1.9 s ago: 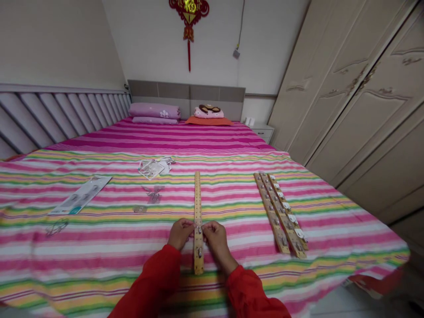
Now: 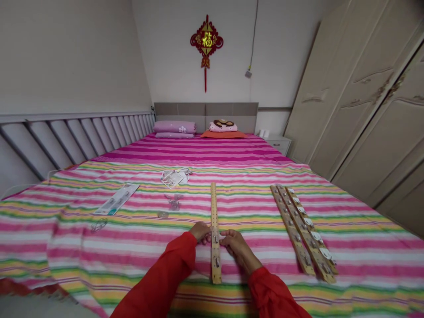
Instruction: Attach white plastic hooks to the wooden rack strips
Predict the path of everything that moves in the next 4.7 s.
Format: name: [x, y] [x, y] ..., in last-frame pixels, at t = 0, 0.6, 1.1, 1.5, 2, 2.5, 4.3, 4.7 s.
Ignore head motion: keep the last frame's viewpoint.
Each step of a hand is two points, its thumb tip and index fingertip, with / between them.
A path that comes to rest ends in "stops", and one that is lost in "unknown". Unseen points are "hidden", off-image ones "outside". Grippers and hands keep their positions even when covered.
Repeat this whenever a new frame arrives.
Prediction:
clear adhesive hook: [163, 215] [163, 214] [175, 218] [202, 225] [217, 221] [216, 217] [216, 222] [216, 222]
left hand: [219, 227]/[211, 235] [157, 218]/[161, 213] [178, 210]/[176, 213] [205, 217]/[204, 220] [221, 214]/[218, 214] [217, 216]/[211, 216] stops
right hand: [221, 240]/[223, 234] [222, 238]/[223, 234] [223, 235]/[224, 235] [226, 231]/[227, 235] [221, 224]/[222, 227] [219, 220]/[219, 222] unknown

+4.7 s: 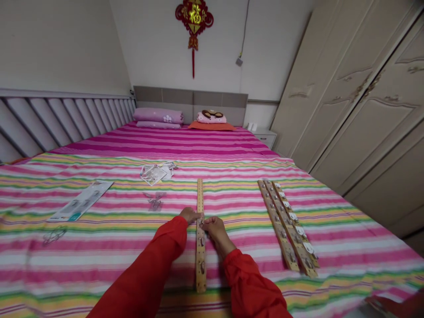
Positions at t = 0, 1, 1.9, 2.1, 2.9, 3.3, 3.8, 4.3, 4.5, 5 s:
clear adhesive hook: hidden [155, 203] [187, 213] [191, 215] [202, 218] [203, 217] [202, 214] [202, 209] [202, 208] [201, 205]
left hand: [205, 215]/[195, 217] [162, 204]/[160, 206] [186, 213]/[185, 209] [191, 216]/[189, 214] [202, 218]/[198, 227] [205, 218]/[201, 216] [200, 213]/[200, 209] [202, 206]/[200, 201] stops
right hand: [201, 224]/[206, 222] [208, 222]/[208, 222] [210, 220]/[210, 220] [208, 222]/[210, 219] [210, 215]/[210, 218] [209, 210]/[209, 214] [209, 212]/[207, 212] [206, 209]/[205, 211] [204, 206]/[205, 207] [203, 205]/[204, 204]

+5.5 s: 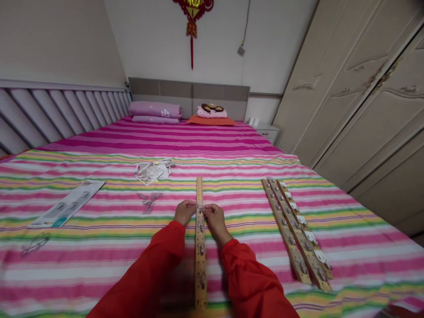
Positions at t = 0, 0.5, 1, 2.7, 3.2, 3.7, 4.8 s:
wooden rack strip: [200, 242] [200, 242] [200, 242] [201, 253] [201, 252] [201, 254] [201, 266]
clear adhesive hook: [200, 208] [201, 210] [201, 211] [201, 241] stops
clear adhesive hook: hidden hidden hidden [149, 202] [148, 203] [155, 203] [201, 238]
left hand: [200, 205]/[196, 205] [199, 206]/[196, 208] [200, 204]/[194, 206] [154, 210]/[156, 207] [145, 205]/[147, 203] [153, 210]/[153, 206] [194, 238]/[194, 238]
right hand: [202, 209]/[204, 208] [201, 210]/[204, 207] [201, 212]/[205, 206] [204, 237]/[202, 235] [205, 236]/[205, 236] [206, 235]/[206, 235] [209, 236]/[205, 238]

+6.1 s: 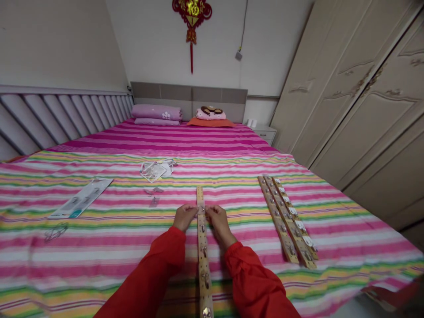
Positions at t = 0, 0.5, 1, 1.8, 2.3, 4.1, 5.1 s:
left hand: [202, 208]/[196, 210] [198, 211]/[200, 214] [203, 206]/[200, 203] [201, 207]/[197, 208] [199, 207]/[196, 209] [201, 207]/[195, 208] [159, 197]/[156, 202]
right hand: [205, 207]/[205, 210] [201, 215]/[200, 206] [205, 211]/[205, 212] stops

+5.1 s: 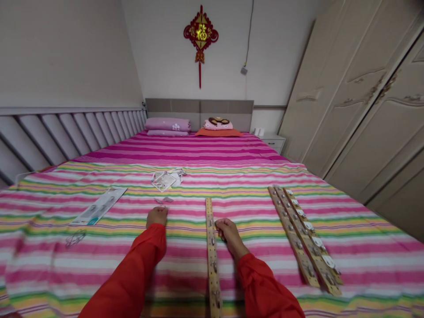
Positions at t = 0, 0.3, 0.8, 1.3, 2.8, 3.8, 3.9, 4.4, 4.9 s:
clear adhesive hook: [162, 209] [175, 212] [198, 227] [210, 236] [210, 234] [212, 234] [212, 227] [210, 207] [209, 205]
left hand: [169, 207]/[167, 212] [176, 209]/[175, 211] [198, 228]/[195, 225] [207, 233]/[207, 229] [207, 230]/[205, 227] [208, 224]/[209, 222] [208, 221]/[207, 222] [211, 205]/[208, 206] [210, 203]/[206, 205]
right hand: [217, 222]/[218, 225] [218, 221]/[219, 224] [218, 223]/[217, 226] [214, 234]/[214, 230] [215, 234]/[211, 236] [215, 231]/[216, 229] [214, 225]/[217, 224] [213, 206]/[214, 208] [212, 204]/[213, 205]

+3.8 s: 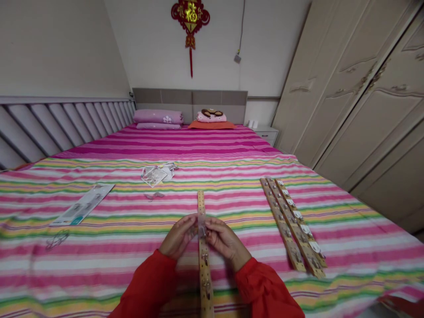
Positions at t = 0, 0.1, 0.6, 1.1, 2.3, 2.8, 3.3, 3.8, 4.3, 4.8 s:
clear adhesive hook: [202, 228] [202, 221] [201, 201] [201, 199] [201, 202] stops
clear adhesive hook: [158, 194] [158, 194] [158, 194] [158, 194] [158, 194] [158, 194] [158, 194] [159, 193] [173, 188] [197, 195]
left hand: [198, 219]/[199, 216] [198, 215]/[197, 216] [202, 199]/[199, 200] [201, 197]/[198, 199] [199, 199]/[194, 201] [199, 197]/[194, 200] unknown
right hand: [205, 225]/[206, 223] [205, 219]/[207, 218] [204, 200]/[205, 201] [204, 198]/[205, 199] [203, 202]/[205, 199] [203, 205]/[205, 199] [204, 206]/[205, 199] [207, 202]/[207, 199] [208, 201]/[207, 200] [210, 197]/[209, 199]

